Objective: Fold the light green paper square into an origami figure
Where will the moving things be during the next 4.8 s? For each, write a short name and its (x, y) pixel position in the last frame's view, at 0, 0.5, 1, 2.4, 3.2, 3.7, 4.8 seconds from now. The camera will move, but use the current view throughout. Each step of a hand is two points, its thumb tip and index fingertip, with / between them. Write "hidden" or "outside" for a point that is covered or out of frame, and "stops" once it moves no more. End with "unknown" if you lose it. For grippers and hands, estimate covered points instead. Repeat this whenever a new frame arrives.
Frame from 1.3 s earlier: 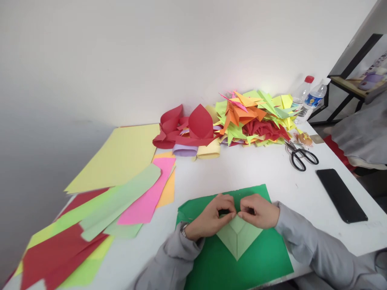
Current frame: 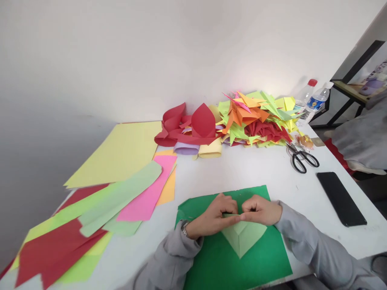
light green folded paper square: (242, 234) (239, 231) (240, 234) (249, 227) (248, 227) (243, 230) (242, 219)
left hand: (244, 217)/(229, 224) (242, 216)/(227, 222) (241, 212)/(230, 222) (235, 212)/(227, 216) (234, 211)/(228, 218) (244, 215)/(231, 218) (244, 210)/(224, 215)
right hand: (240, 219)/(257, 215) (241, 214)/(252, 214) (239, 216)/(244, 219) (246, 210)/(252, 210) (244, 215)/(251, 214) (240, 216)/(247, 216) (238, 217)/(243, 210)

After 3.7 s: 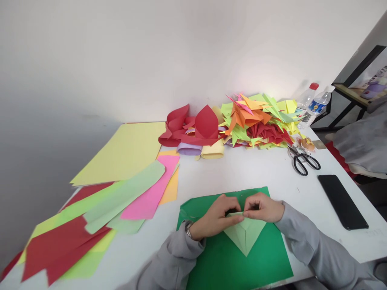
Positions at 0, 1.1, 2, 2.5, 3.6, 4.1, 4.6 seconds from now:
light green folded paper square: (245, 230) (244, 220) (244, 214) (243, 222) (243, 224) stops
left hand: (245, 215)/(233, 218) (246, 211)/(225, 216) (237, 199)/(223, 209) (240, 204)/(225, 213) (241, 206)/(232, 217) (241, 211)/(232, 217) (243, 210)/(229, 219)
right hand: (242, 216)/(249, 217) (240, 218)/(244, 211) (249, 196)/(250, 205) (244, 202)/(255, 212) (242, 207)/(254, 215) (242, 209)/(259, 211) (243, 208)/(259, 213)

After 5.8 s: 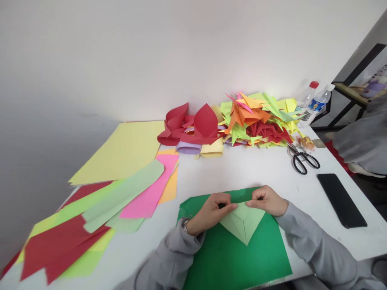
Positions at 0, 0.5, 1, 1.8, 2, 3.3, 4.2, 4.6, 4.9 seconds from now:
light green folded paper square: (243, 221) (245, 214) (239, 213) (243, 209) (244, 208) (239, 197) (240, 189) stops
left hand: (238, 204)/(221, 212) (236, 203)/(239, 200) (234, 194)/(226, 204) (233, 194)/(235, 193) (237, 198)/(238, 202) (224, 187)/(227, 184) (240, 209)/(239, 202) (239, 210)/(239, 203) (237, 209)/(240, 205)
right hand: (246, 205)/(259, 208) (248, 207)/(248, 200) (245, 204)/(252, 207) (246, 197)/(244, 194) (251, 190)/(252, 197) (251, 189)/(250, 185) (249, 192)/(248, 183) (248, 192)/(249, 187) (249, 191)/(250, 187)

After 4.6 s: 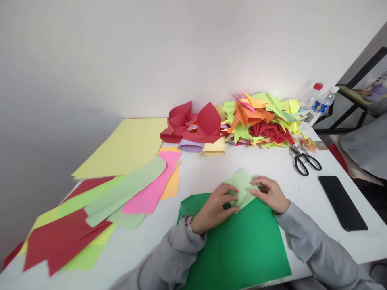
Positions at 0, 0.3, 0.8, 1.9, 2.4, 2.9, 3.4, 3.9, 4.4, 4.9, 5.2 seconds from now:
light green folded paper square: (241, 188) (242, 188) (242, 188) (241, 184) (243, 184) (243, 187) (243, 207) (239, 202) (242, 197) (242, 192) (243, 190)
left hand: (240, 209)/(240, 203) (238, 208)/(241, 204) (238, 207)/(240, 207) (235, 199)/(238, 203) (230, 191)/(229, 181) (232, 195)/(233, 179) (232, 195)/(233, 187) (231, 191)/(230, 184) (230, 192)/(233, 186) (230, 196)/(232, 180) (233, 203)/(234, 179)
right hand: (250, 192)/(250, 186) (251, 191)/(251, 187) (251, 192)/(250, 183) (252, 189)/(254, 187) (253, 189)/(257, 189) (259, 183)/(255, 186) (250, 197)/(246, 194) (251, 198)/(249, 190) (254, 189)/(254, 186) (253, 189)/(252, 181) (254, 186)/(253, 179)

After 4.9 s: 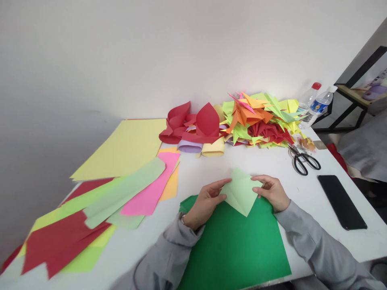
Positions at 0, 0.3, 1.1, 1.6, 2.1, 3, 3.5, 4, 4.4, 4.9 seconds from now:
light green folded paper square: (241, 192) (242, 190) (242, 191) (240, 190) (241, 198) (242, 195) (237, 202) (238, 200) stops
left hand: (230, 196)/(231, 181) (233, 204)/(233, 179) (235, 206)/(235, 181) (230, 198)/(234, 182) (223, 200)/(239, 189) (229, 198)/(238, 185) (219, 191)/(230, 193) (212, 195)/(228, 197) stops
right hand: (252, 189)/(251, 181) (254, 186)/(253, 179) (252, 187)/(251, 179) (252, 190)/(250, 180) (250, 189)/(248, 178) (234, 226)/(231, 197) (233, 233)/(231, 209) (234, 227)/(234, 207) (235, 223)/(236, 205) (234, 222)/(237, 206)

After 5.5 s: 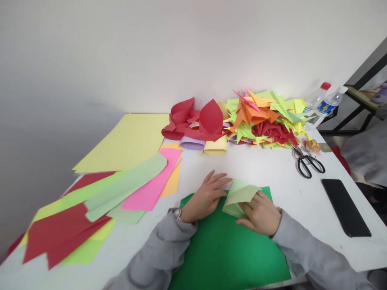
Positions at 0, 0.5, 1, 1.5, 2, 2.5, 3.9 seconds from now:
left hand: (216, 193)/(226, 199) (231, 204)/(230, 203) (227, 192)/(230, 197) (228, 194)/(233, 194) (229, 197)/(240, 181) (225, 199)/(240, 181) (224, 186)/(229, 185)
right hand: (235, 223)/(236, 202) (234, 225)/(237, 203) (235, 229)/(235, 200) (241, 213)/(239, 190) (238, 214)/(241, 188) (238, 213)/(236, 189) (230, 225)/(232, 193)

